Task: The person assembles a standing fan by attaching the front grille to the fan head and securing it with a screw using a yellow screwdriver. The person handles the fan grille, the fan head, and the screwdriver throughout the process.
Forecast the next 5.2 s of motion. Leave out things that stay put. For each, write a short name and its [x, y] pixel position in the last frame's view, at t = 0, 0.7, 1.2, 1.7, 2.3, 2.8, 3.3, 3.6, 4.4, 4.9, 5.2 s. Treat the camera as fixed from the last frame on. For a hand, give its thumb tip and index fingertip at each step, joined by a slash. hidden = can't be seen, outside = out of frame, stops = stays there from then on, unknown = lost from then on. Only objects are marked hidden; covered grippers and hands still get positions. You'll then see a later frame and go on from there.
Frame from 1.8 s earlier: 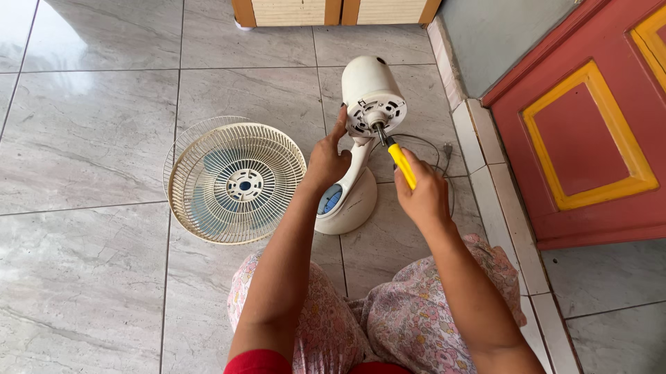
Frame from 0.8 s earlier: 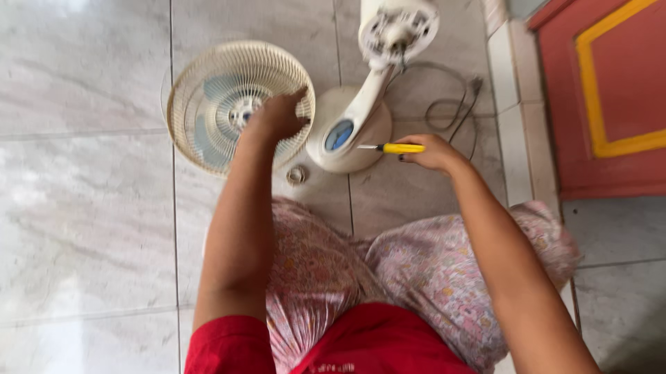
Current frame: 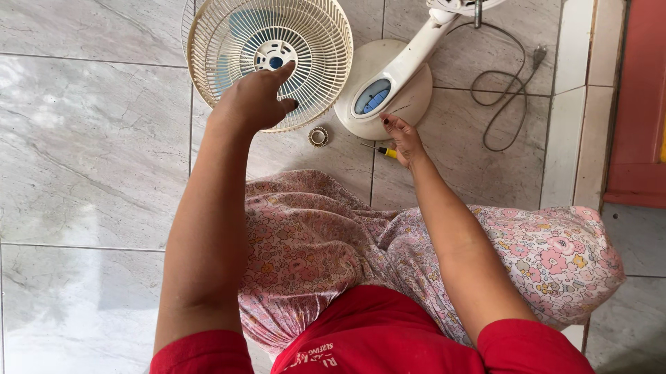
cream plastic fan grille: [272, 56] [272, 56] [272, 56] [272, 56] [272, 56] [272, 56] [290, 41] [316, 33] outside outside outside
left hand: [296, 106]/[291, 61] [296, 102]/[286, 54] [305, 111]/[297, 59] [300, 114]/[293, 62] [225, 92]/[240, 66] [255, 101]/[233, 64] [213, 48]/outside [224, 25]/outside [377, 10]/outside [348, 31]/outside [350, 34]/outside
right hand: [383, 120]/[380, 115] [392, 90]/[382, 95] [392, 83]/[384, 90] [391, 85]/[386, 96] [347, 92]/[346, 95] [335, 109]/[333, 109] [376, 119]/[371, 92] [409, 122]/[413, 92] [600, 89]/[601, 45] [610, 32]/[609, 16] [618, 28]/[610, 18]

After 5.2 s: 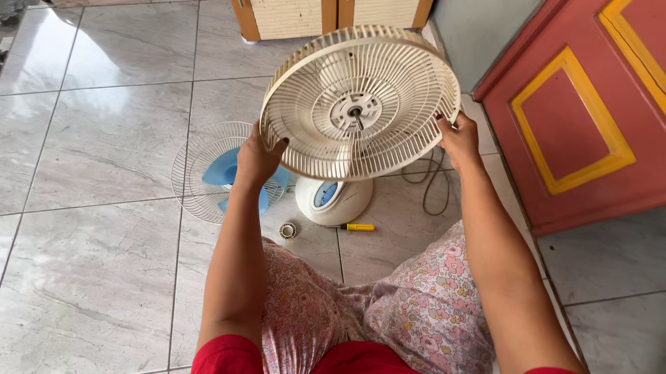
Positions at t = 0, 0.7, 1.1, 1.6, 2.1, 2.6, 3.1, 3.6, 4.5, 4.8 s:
left hand: [285, 141]/[266, 120] [285, 138]/[258, 106] [278, 130]/[241, 97] [284, 123]/[249, 85] [270, 116]/[253, 83] [270, 113]/[236, 86] [281, 114]/[246, 78] [284, 118]/[243, 80] stops
right hand: [440, 119]/[436, 115] [445, 105]/[448, 97] [431, 125]/[444, 104] [453, 107]/[458, 92] [433, 123]/[448, 102] [427, 131]/[457, 90] [439, 114]/[462, 85] [429, 123]/[467, 89] [419, 124]/[457, 82] [420, 125]/[457, 88]

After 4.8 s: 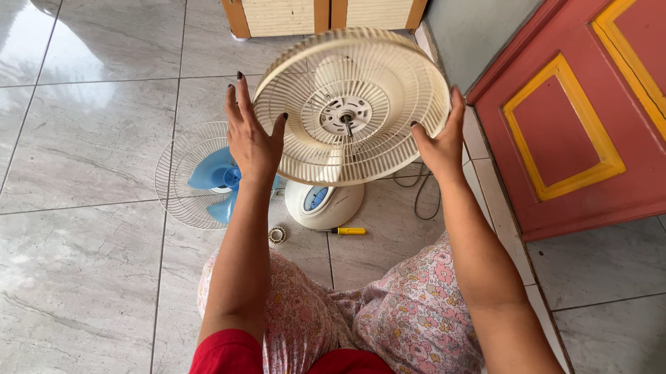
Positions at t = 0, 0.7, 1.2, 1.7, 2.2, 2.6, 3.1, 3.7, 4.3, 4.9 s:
left hand: [284, 119]/[237, 78] [285, 118]/[238, 78] [283, 120]/[237, 79] [284, 123]/[233, 83] [284, 129]/[234, 93] [285, 125]/[229, 85] [287, 121]/[231, 83] [279, 120]/[235, 80] [271, 132]/[241, 106] [274, 120]/[244, 84]
right hand: [418, 128]/[456, 91] [414, 123]/[456, 86] [414, 121]/[452, 85] [414, 120]/[458, 84] [403, 127]/[452, 87] [398, 132]/[441, 85] [411, 130]/[448, 78] [355, 137]/[354, 115] [357, 126]/[351, 112] [354, 128]/[348, 113]

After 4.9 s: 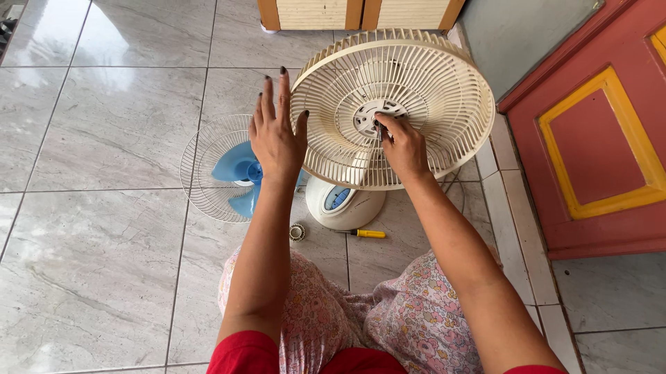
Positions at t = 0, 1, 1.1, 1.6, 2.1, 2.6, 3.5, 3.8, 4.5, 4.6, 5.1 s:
cream plastic fan grille: [385, 113] [384, 113] [384, 112] [383, 114] [403, 113] [397, 115] stops
left hand: [305, 115]/[280, 77] [307, 119]/[281, 90] [310, 118]/[276, 87] [318, 128]/[278, 100] [336, 127]/[320, 89] [319, 124]/[302, 100] [322, 138]/[290, 113] [333, 129]/[317, 87] [323, 127]/[286, 98] [326, 124]/[299, 86] [297, 110]/[288, 117]
right hand: [383, 129]/[379, 113] [374, 128]/[382, 114] [374, 126]/[383, 114] [374, 127]/[382, 117] [389, 130]/[397, 120] [383, 130]/[392, 120] stops

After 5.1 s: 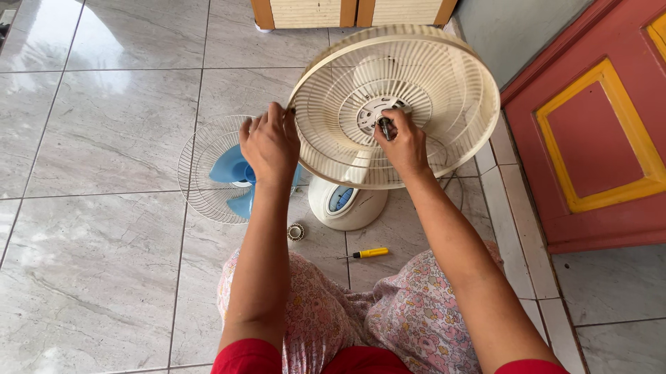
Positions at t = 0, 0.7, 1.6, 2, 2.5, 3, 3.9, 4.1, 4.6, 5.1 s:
round white plastic lock nut: [296, 232] [296, 232] [296, 232] [296, 232] [296, 232] [296, 232] [296, 232] [296, 232] [301, 215] [303, 215]
left hand: [289, 110]/[280, 117] [298, 117]/[290, 102] [298, 126]/[272, 96] [296, 113]/[284, 91] [300, 114]/[279, 84] [308, 122]/[273, 80] [273, 188]/[249, 157] [264, 190]/[240, 160] [253, 190]/[229, 162] [254, 176]/[227, 148]
right hand: [378, 125]/[386, 114] [377, 126]/[391, 110] [377, 124]/[388, 111] [376, 125]/[387, 111] [371, 120]/[388, 113] [374, 123]/[389, 114] [339, 219]/[329, 217] [322, 224]/[311, 223] [310, 223]/[296, 227] [316, 227]/[312, 212]

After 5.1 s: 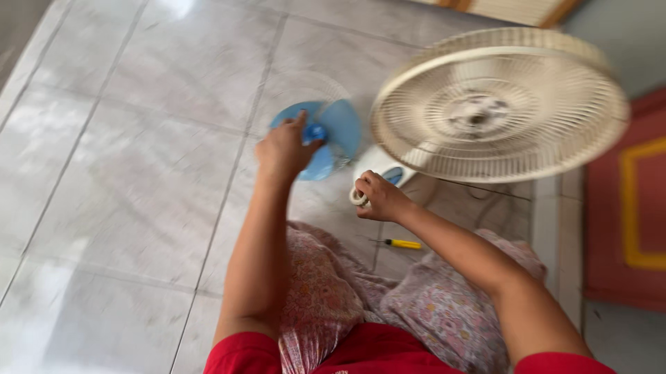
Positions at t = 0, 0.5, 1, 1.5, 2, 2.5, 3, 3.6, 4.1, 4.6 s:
yellow-handled screwdriver: [402, 244] [402, 244] [402, 244] [402, 244] [402, 244] [402, 244] [402, 244] [402, 244] [393, 236] [410, 227]
round white plastic lock nut: [359, 196] [478, 184] [487, 177] [483, 135] [475, 132] [471, 131] [470, 131] [464, 169] [416, 212] [385, 240]
left hand: [320, 144]/[300, 107] [399, 127]/[391, 101] [435, 155]/[432, 139] [455, 150]/[452, 125] [452, 140]/[452, 123] [449, 139]/[451, 123] [454, 139]/[453, 125] [418, 152]/[422, 144] [362, 202]/[353, 199] [386, 243]/[377, 218]
right hand: [360, 210]/[361, 194] [452, 188]/[493, 167] [458, 176]/[503, 149] [462, 151]/[496, 126] [459, 146]/[484, 126] [474, 145]/[487, 125] [480, 143]/[488, 129] [491, 178]/[490, 179] [392, 238]/[391, 221] [409, 240]/[412, 231]

